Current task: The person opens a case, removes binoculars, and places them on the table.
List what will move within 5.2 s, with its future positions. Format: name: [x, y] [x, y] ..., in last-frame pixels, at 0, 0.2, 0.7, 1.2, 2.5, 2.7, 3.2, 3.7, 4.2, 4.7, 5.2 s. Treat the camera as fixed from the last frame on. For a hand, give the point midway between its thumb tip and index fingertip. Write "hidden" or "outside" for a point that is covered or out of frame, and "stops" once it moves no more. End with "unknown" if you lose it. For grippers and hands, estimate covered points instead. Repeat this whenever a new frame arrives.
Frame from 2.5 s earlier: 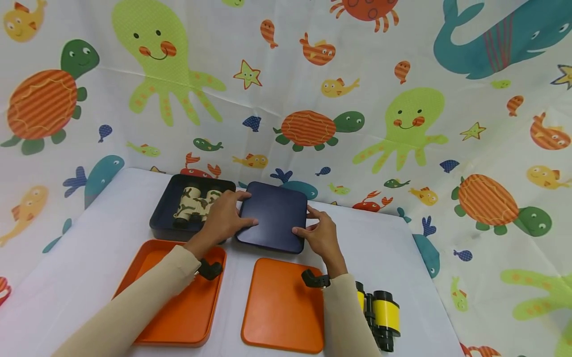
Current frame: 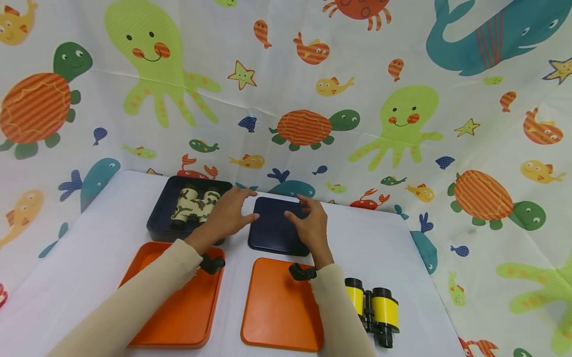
camouflage binoculars: [195, 208] [195, 208] [195, 208] [197, 206] [197, 208] [198, 206] [203, 197] [226, 197] [250, 201] [276, 207] [300, 217]
left hand: [251, 206] [235, 200] [195, 198] [186, 203] [187, 207] [187, 206] [190, 197] [211, 198] [237, 203] [267, 208] [291, 218]
right hand: [286, 204] [274, 199] [230, 196] [199, 203] [196, 208] [197, 206] [201, 198] [224, 199] [249, 204] [277, 210] [301, 220]

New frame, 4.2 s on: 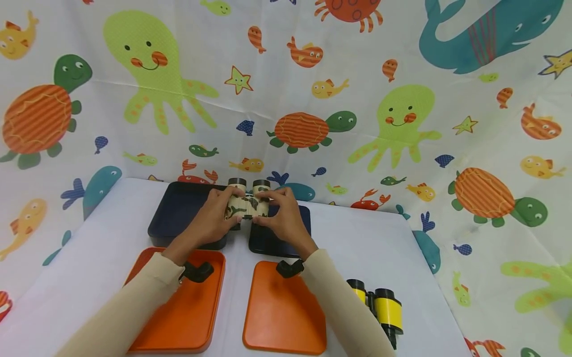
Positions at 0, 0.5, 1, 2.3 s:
camouflage binoculars: [248, 204] [274, 210] [298, 218] [331, 233]
left hand: [236, 206] [266, 211] [291, 220] [324, 232]
right hand: [248, 208] [276, 213] [301, 222] [335, 236]

